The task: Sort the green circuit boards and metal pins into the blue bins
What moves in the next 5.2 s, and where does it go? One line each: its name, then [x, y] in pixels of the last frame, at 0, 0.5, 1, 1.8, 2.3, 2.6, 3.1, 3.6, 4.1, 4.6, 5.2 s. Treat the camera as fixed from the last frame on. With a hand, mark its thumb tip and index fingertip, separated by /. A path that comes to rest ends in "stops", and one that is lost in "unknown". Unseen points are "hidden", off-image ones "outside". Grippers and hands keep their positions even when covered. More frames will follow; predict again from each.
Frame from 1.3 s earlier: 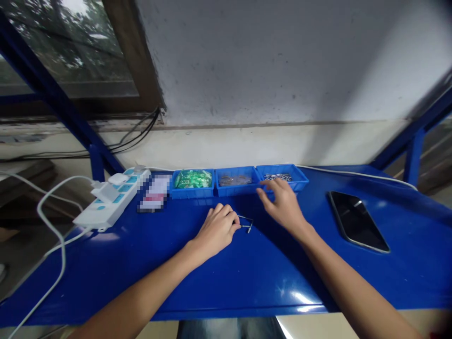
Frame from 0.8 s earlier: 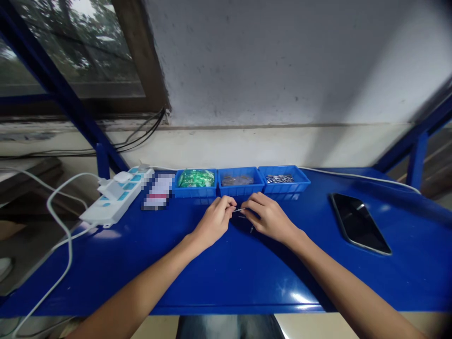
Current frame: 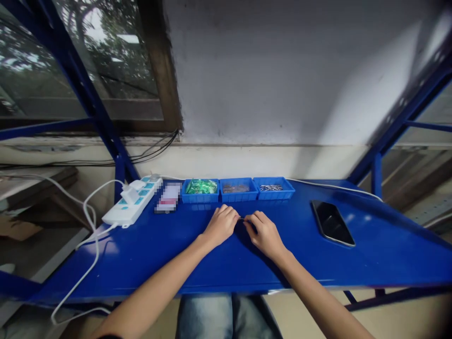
blue plastic bin: [238, 189] [238, 189] [238, 189] [238, 189] [238, 189] [238, 189] [238, 189] [238, 189] [240, 205] [240, 205] [237, 189]
blue plastic bin: [273, 188] [273, 188] [273, 188] [273, 188] [273, 188] [273, 188] [273, 188] [276, 188] [285, 205] [278, 205] [276, 200]
bunch of silver metal pins: [270, 187] [270, 187] [270, 187] [270, 187] [270, 187] [270, 187] [270, 187] [273, 189] [282, 202] [274, 202] [270, 194]
bunch of clear bags of copper pins: [236, 188] [236, 188] [236, 188] [236, 188] [236, 188] [236, 188] [236, 188] [236, 188] [239, 206] [238, 205] [241, 191]
left hand: [238, 216]/[238, 222] [242, 219]/[242, 223] [246, 227]/[246, 228] [241, 221]/[242, 231] [244, 221]/[246, 226] [240, 220]/[239, 231] [240, 219]/[243, 228] [245, 212]/[247, 211] [237, 201]/[234, 201] [237, 219]/[235, 218] [240, 202]/[243, 196]
right hand: [248, 223]/[244, 221] [252, 220]/[250, 223] [277, 192]/[278, 189] [255, 225]/[251, 229] [254, 223]/[254, 228] [251, 228]/[248, 231] [261, 187]/[267, 183] [263, 191]/[265, 198] [296, 206]/[298, 208] [293, 200]/[296, 198] [280, 197]/[289, 192]

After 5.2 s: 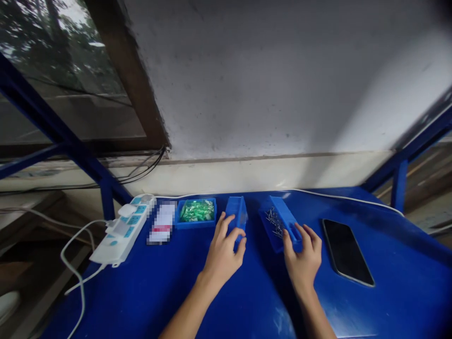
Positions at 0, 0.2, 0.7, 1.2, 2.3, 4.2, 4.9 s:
blue plastic bin: [237, 218] [237, 223] [249, 233] [237, 197] stops
blue plastic bin: [280, 223] [281, 225] [285, 227] [279, 225] [284, 198] [271, 195] [271, 196]
bunch of silver metal pins: [274, 222] [271, 228] [274, 242] stops
bunch of clear bags of copper pins: [241, 222] [247, 230] [255, 252] [250, 254] stops
left hand: [240, 241]/[243, 233] [242, 241]/[225, 219] [240, 260]/[235, 232] [233, 209]/[223, 191] [246, 241]/[249, 231] [207, 298]/[214, 275] [206, 220]/[205, 206]
right hand: [287, 233]/[297, 224] [283, 237]/[306, 227] [286, 245]/[304, 233] [289, 245]/[307, 228] [298, 192]/[303, 191] [287, 199]/[290, 195] [287, 199]/[289, 195]

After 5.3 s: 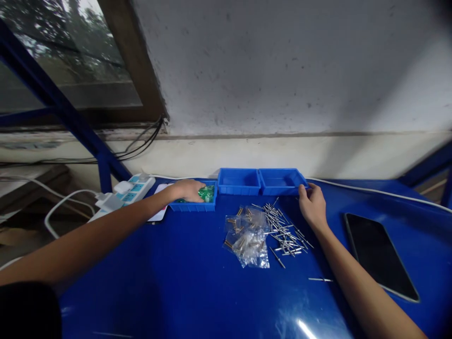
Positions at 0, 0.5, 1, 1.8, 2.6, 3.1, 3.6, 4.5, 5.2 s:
bunch of bagged green circuit boards: [204, 194] [208, 172] [263, 207] [246, 207] stops
bunch of bagged green circuit boards: hidden [197, 196] [197, 196] [203, 195] [215, 176] [271, 214] [273, 220] stops
small bunch of bagged green circuit boards: hidden hidden hidden hidden [199, 198] [199, 198] [199, 197] [199, 196] [257, 203]
left hand: [204, 202]/[206, 190] [203, 178]/[211, 166] [255, 212]/[259, 200] [208, 203]/[201, 195] [209, 179]/[212, 173] [261, 216]/[256, 196] unknown

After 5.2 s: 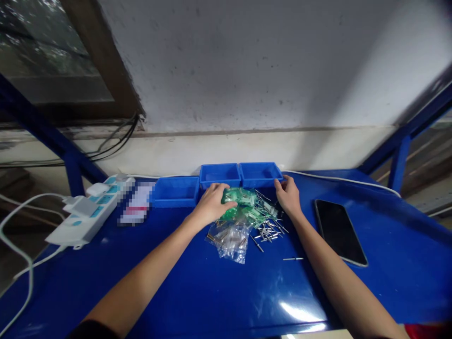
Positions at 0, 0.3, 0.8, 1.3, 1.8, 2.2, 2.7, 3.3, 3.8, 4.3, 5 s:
green circuit board in clear bag: [200, 219] [200, 219] [193, 217] [219, 218] [222, 217] [224, 217] [223, 222] [191, 180] [175, 188] stops
left hand: [233, 201]/[230, 189] [192, 217]/[203, 208] [198, 220]/[196, 212] [202, 217]/[206, 217] [196, 199]/[195, 203] [210, 213]/[215, 217] [209, 223]/[218, 228] [185, 185]/[187, 186] [211, 220]/[208, 209] [207, 221]/[210, 223] [213, 217]/[220, 217]
right hand: [276, 180]/[281, 175] [276, 180]/[281, 176] [263, 185]/[264, 181] [224, 219]/[227, 217] [237, 224]/[230, 225] [236, 226]/[226, 227] [228, 218]/[223, 220] [228, 228]/[218, 221] [228, 223]/[222, 220] [224, 220]/[220, 223] [232, 228]/[219, 227]

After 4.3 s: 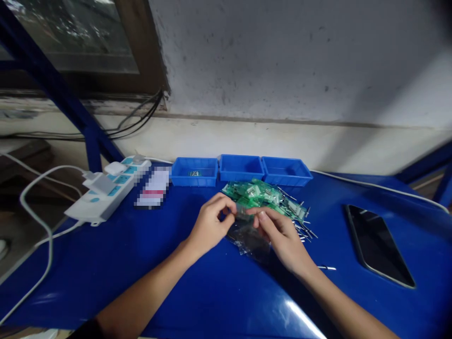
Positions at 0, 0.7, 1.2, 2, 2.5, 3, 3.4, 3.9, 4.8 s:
clear bag with copper pin: [244, 216] [246, 212] [248, 217] [244, 169] stops
clear bag with copper pin: hidden hidden hidden hidden [243, 210] [242, 212] [254, 202] hidden hidden
left hand: [230, 213]/[234, 215] [239, 209]/[244, 210] [243, 216]/[246, 210] [235, 205]/[235, 207] [240, 224]/[247, 226] [235, 213]/[238, 212] [235, 217]/[243, 209] [253, 240]/[254, 227] [234, 206]/[236, 221]
right hand: [254, 214]/[246, 216] [260, 224]/[248, 220] [259, 221]/[255, 219] [256, 204]/[252, 202] [246, 213]/[243, 204] [251, 213]/[243, 210] [261, 200]/[257, 190] [257, 187]/[255, 179] [252, 213]/[249, 201]

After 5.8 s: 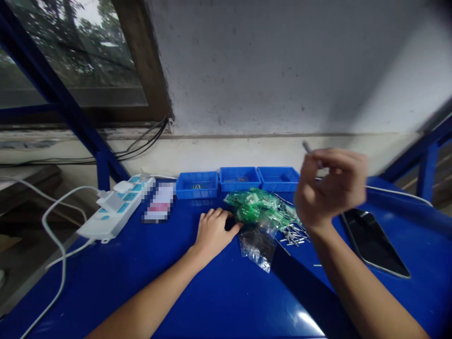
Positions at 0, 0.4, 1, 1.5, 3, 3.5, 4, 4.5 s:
green circuit board in clear bag: hidden [238, 214] [238, 211] [196, 180] [193, 186] stops
green circuit board in clear bag: hidden hidden hidden [237, 200] [226, 191] [198, 180] stops
left hand: [240, 224]/[234, 219] [232, 215]/[235, 214] [231, 209]/[237, 212] [205, 186]/[204, 177] [219, 191]/[218, 191] [245, 207]/[240, 206] [246, 214]/[244, 204] [242, 208]/[243, 210]
right hand: [297, 163]/[297, 157] [253, 204]/[250, 205] [251, 215]/[246, 213] [261, 205]/[254, 203] [259, 216]/[242, 204] [263, 202]/[258, 200] [256, 206]/[251, 209] [257, 205]/[251, 207]

